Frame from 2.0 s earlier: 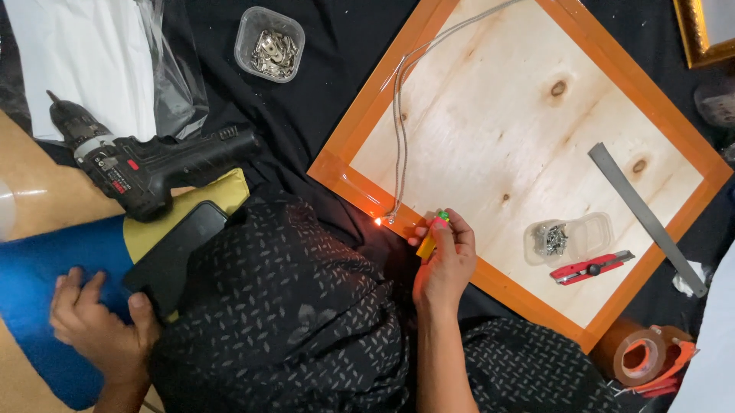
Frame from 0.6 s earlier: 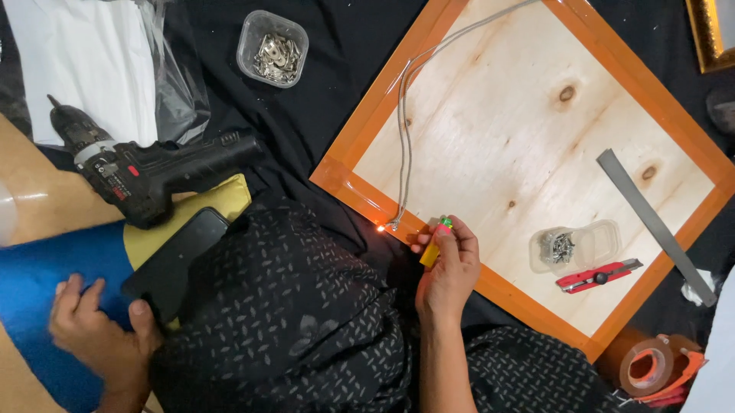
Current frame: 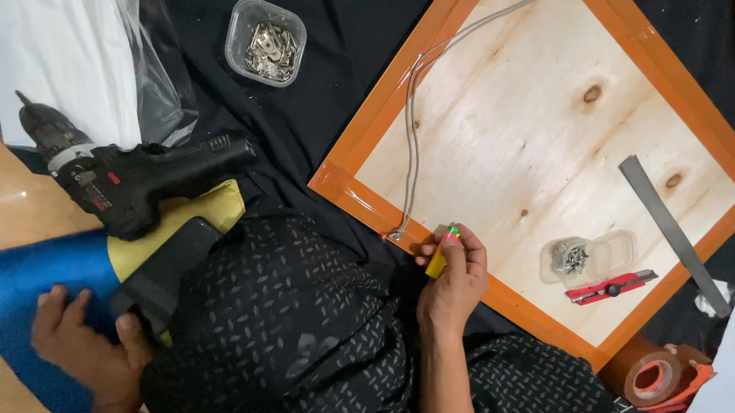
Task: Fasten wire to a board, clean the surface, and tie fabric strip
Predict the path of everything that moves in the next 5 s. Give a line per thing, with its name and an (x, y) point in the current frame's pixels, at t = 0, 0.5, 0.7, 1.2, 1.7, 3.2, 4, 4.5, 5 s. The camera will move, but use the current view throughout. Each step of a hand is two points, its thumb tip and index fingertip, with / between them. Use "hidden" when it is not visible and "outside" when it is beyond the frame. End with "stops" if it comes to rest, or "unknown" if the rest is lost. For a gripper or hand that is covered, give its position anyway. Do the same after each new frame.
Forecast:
yellow lighter: (441, 255) (447, 255) (573, 297) (496, 312) (451, 298) (458, 294) (459, 295) (464, 295) (648, 296)
left hand: (127, 312)/(83, 292) (123, 314)/(81, 298) (85, 302)/(12, 302) (448, 169)/(400, 127) (427, 109)/(410, 110) (416, 230)/(402, 232) (412, 212)/(391, 219) (417, 225)/(389, 220) (427, 124)/(397, 143)
right hand: (449, 237)/(457, 230) (460, 252)/(465, 237) (579, 323)/(582, 297) (498, 344)/(497, 320) (463, 324)/(456, 302) (466, 328)/(464, 303) (468, 326)/(466, 307) (479, 324)/(471, 305) (682, 316)/(681, 294)

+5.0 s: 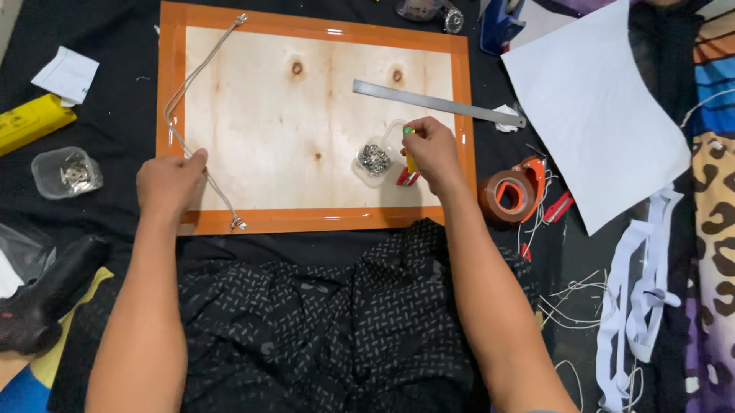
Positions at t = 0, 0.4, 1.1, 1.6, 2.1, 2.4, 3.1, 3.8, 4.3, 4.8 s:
yellow lighter: (410, 151) (393, 154) (410, 143) (421, 136) (446, 119) (414, 102) outside stops
clear plastic tub of screws: (372, 162) (372, 162) (494, 75) stops
clear plastic lid: (395, 138) (395, 138) (395, 138) (395, 138) (423, 134) (384, 110) outside stops
steel ruler: (439, 104) (439, 104) (439, 104) (439, 104) (439, 104) (439, 104) (439, 104) (463, 96) (537, 121) (538, 123)
red-handled paintbrush: hidden hidden hidden hidden hidden hidden hidden hidden (535, 283) (537, 266)
left hand: (200, 157)/(195, 181) (157, 141)/(146, 146) (160, 125)/(136, 125) (159, 123)/(119, 125) (155, 121)/(117, 122) (202, 116)/(166, 97) (168, 115)/(144, 111) (176, 122)/(151, 114) unknown
right hand: (405, 145)/(401, 135) (386, 155)/(391, 165) (506, 93)/(504, 88) (396, 132)/(421, 94) (432, 112)/(441, 116) (395, 96)/(395, 104) (360, 38)/(361, 23) (470, 104)/(471, 100) (574, 110)/(606, 89) (522, 279)/(533, 278)

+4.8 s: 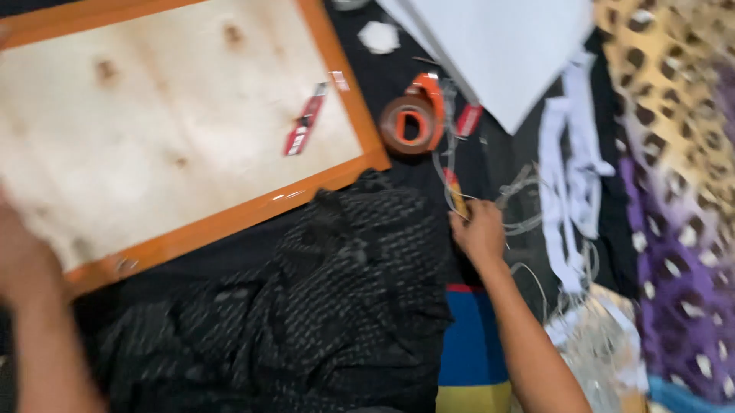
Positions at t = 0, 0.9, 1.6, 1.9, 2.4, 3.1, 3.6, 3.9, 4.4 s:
red-handled paintbrush: (457, 197) hidden hidden (154, 287) (174, 223) (158, 223) outside outside outside
left hand: (16, 220)/outside (88, 279)/(92, 287) (94, 250)/(102, 247) (56, 244)/(31, 251) (45, 245)/(47, 256) (70, 244)/(58, 249) (8, 237)/outside (1, 245)/outside (9, 245)/outside

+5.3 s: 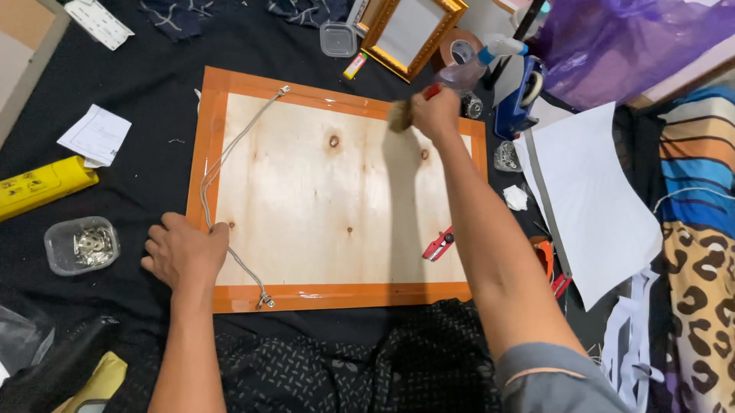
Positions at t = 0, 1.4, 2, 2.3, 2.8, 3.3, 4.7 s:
red utility knife: (439, 244) (439, 244) (439, 244) (439, 244) (453, 239) (490, 246) (513, 246)
red-handled paintbrush: (413, 107) hidden outside outside hidden hidden hidden
plywood board with orange taped border: (342, 197) (342, 197) (342, 197) (334, 201) (358, 199) (339, 192) (357, 188)
right hand: (415, 100)/(419, 106) (524, 389)/(529, 351) (536, 241)/(532, 230) (505, 213)/(506, 197) (476, 218)/(487, 226) (485, 241)/(492, 257) (491, 262)/(492, 262)

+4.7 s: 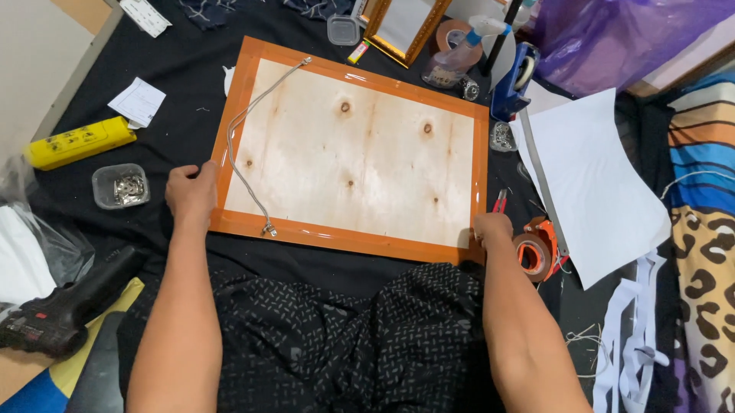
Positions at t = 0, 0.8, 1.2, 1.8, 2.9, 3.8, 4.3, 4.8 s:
crumpled white tissue: hidden outside outside outside (425, 242) (297, 224) (417, 238) (461, 241)
left hand: (211, 165)/(194, 170) (441, 320)/(427, 309) (455, 339)/(404, 332) (435, 365)/(425, 350) (365, 192)/(361, 179) (301, 155)/(290, 140) (340, 194)/(337, 179) (341, 206)/(336, 180)
right hand: (481, 233)/(484, 235) (558, 398)/(573, 376) outside outside (418, 253)/(421, 246) (290, 262)/(306, 231) (385, 250)/(420, 241) (425, 249)/(463, 250)

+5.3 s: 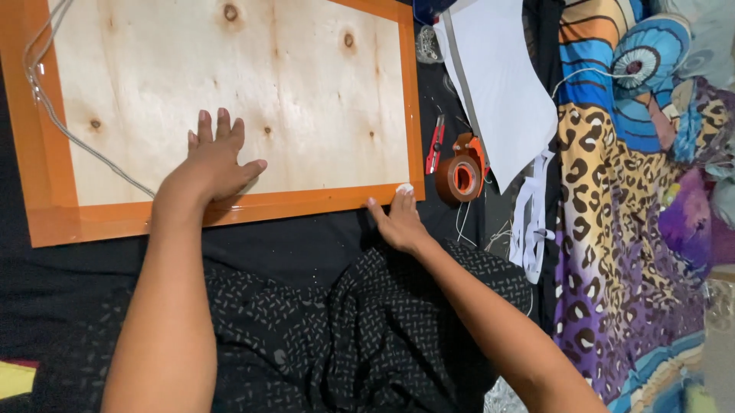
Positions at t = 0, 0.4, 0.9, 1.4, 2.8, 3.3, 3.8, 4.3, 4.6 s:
crumpled white tissue: (404, 189) (417, 153) (410, 94) (410, 86) outside outside (148, 4) outside outside
left hand: (262, 168)/(240, 128) (280, 159)/(243, 119) (291, 166)/(261, 127) (287, 166)/(260, 129) (285, 163)/(254, 128) (289, 165)/(258, 134) (289, 163)/(258, 133) (296, 165)/(262, 127) (295, 165)/(263, 128)
right hand: (371, 196)/(404, 192) (389, 171)/(412, 161) (379, 124)/(406, 106) (381, 109)/(404, 94) outside outside (174, 22)/(151, 5) outside outside

